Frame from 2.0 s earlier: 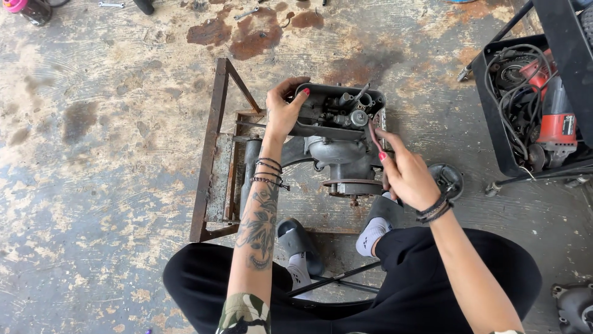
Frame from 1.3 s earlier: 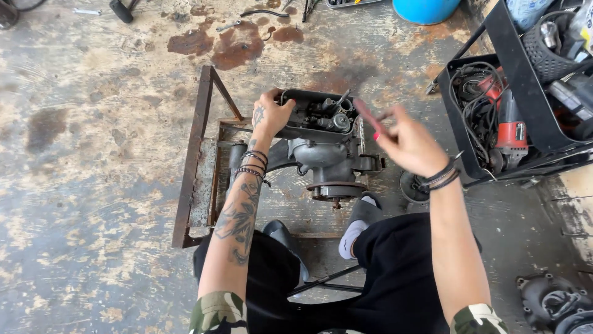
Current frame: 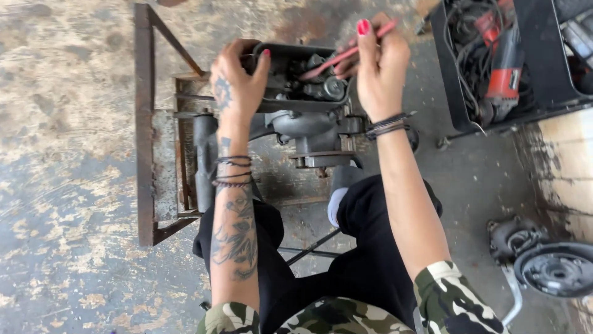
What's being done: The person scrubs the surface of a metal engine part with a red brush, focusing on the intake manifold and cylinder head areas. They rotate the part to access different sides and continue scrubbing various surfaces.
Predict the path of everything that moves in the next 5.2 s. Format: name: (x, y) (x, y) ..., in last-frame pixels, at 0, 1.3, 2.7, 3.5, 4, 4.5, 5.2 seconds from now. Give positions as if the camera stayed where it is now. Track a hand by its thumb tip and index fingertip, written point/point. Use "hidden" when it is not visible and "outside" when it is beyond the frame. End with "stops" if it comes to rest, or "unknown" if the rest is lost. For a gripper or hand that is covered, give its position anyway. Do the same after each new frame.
red brush: (347, 52) hidden (397, 19) (427, 109) (396, 95) (379, 85) (344, 65)
left hand: (267, 55)/(258, 46) (278, 62)/(263, 48) (280, 62)/(263, 46) (273, 63)/(251, 42) (274, 65)/(256, 47) (274, 61)/(262, 45) (271, 42)/(267, 53)

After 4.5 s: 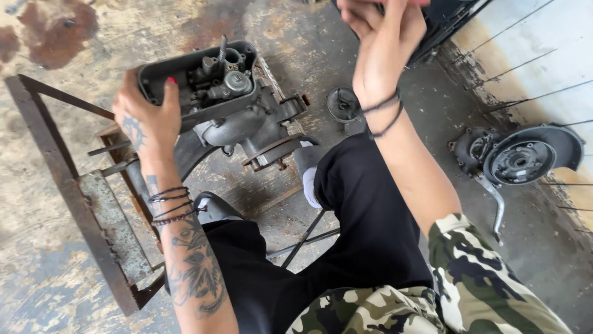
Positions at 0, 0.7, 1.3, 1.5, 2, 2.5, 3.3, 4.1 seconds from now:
red brush: (280, 63) (225, 59) (190, 88) (193, 79) (193, 69) (205, 78) (203, 44) (220, 44)
left hand: (167, 81)/(148, 70) (146, 64)/(155, 77) (62, 88)/(111, 61) (58, 123)/(64, 95) (160, 79)/(149, 78) (154, 73)/(156, 84) (128, 69)/(149, 95) (147, 68)/(154, 72)
right hand: outside (234, 23)/(229, 47) (178, 68)/(192, 83) (178, 53)/(190, 75) (172, 49)/(186, 61) (193, 74)/(202, 70) (196, 30)/(204, 38) (216, 22)/(225, 32)

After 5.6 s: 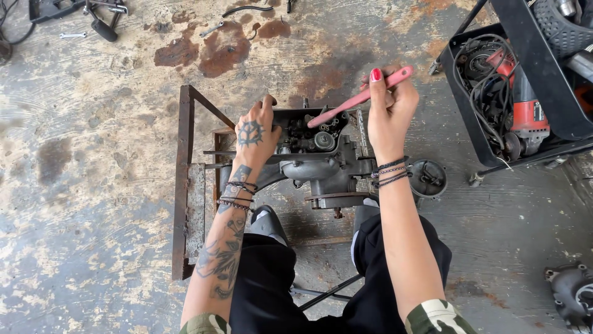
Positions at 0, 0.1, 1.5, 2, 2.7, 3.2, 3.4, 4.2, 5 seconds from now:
red brush: (359, 97) (366, 96) (362, 99) (359, 99) (359, 99) (355, 101) (353, 101) (354, 100) (383, 92)
left hand: (277, 129)/(271, 108) (276, 128)/(271, 107) (279, 125)/(262, 114) (283, 121)/(266, 113) (273, 122)/(274, 105) (283, 127)/(268, 113) (278, 124)/(266, 114) (278, 124)/(266, 114) (277, 117)/(267, 104)
right hand: (379, 73)/(370, 83) (385, 71)/(376, 81) (379, 71)/(373, 82) (374, 74)/(369, 85) (373, 70)/(368, 82) (369, 72)/(365, 83) (367, 73)/(364, 85) (370, 74)/(365, 85) (407, 65)/(399, 72)

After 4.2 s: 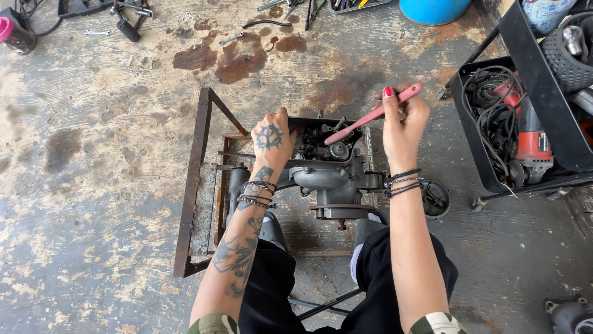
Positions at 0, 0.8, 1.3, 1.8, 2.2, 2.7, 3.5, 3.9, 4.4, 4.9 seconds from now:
red brush: (372, 115) (401, 110) (361, 121) (363, 136) (364, 142) (353, 129) (357, 124) (353, 128) (343, 126) (333, 119)
left hand: (294, 132)/(283, 122) (295, 125)/(286, 112) (295, 121)/(282, 113) (296, 128)/(285, 118) (295, 134)/(283, 116) (293, 135)/(282, 113) (294, 138)/(280, 112) (291, 138)/(281, 113) (266, 125)/(274, 129) (247, 132)/(260, 122)
right hand: (390, 91)/(384, 102) (426, 86)/(418, 92) (368, 115)/(368, 117) (378, 140)/(380, 138) (382, 141)/(384, 142) (364, 122)/(374, 107) (367, 114)/(364, 117) (360, 113)/(357, 123) (353, 112)/(350, 125) (351, 107)/(342, 115)

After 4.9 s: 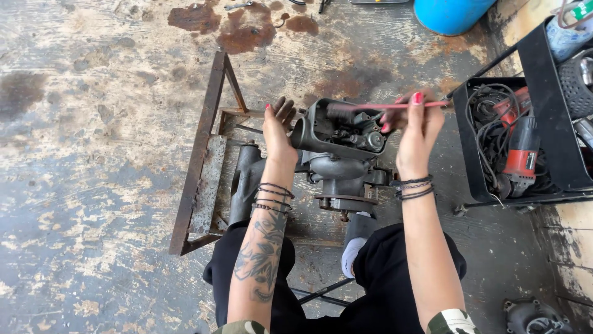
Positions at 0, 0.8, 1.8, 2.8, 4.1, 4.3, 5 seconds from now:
red brush: (387, 107) (245, 129) (237, 127) (264, 149) (252, 171) (238, 182) (253, 228)
left hand: (271, 107)/(285, 98) (248, 119)/(263, 122) (237, 121)/(257, 123) (265, 151)/(290, 127) (253, 164)/(249, 157) (243, 173)/(235, 169) (213, 171)/(207, 159)
right hand: (412, 96)/(397, 104) (301, 248)/(298, 209) outside (361, 104)/(356, 105) (263, 184)/(261, 164) (242, 194)/(244, 162) (253, 230)/(249, 223)

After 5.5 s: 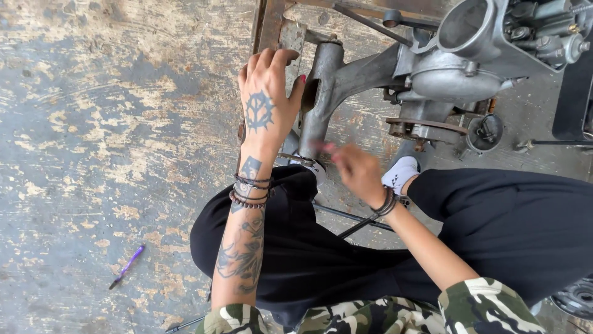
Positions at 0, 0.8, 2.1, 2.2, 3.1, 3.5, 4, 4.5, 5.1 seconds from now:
red brush: (337, 155) (369, 117) (372, 105) (369, 109) (379, 108) (386, 81) (391, 86) (388, 80) (393, 95)
left hand: (299, 76)/(294, 59) (301, 78)/(301, 62) (308, 87)/(306, 63) (308, 86)/(306, 63) (313, 91)/(313, 66) (315, 93)/(314, 70) stops
right hand: (338, 155)/(331, 153) (371, 117)/(372, 100) (375, 107)/(380, 87) (370, 105)/(372, 78) (379, 119)/(384, 104) (389, 82)/(377, 88) (392, 89)/(381, 97) (384, 83)/(374, 89) (392, 109)/(390, 109)

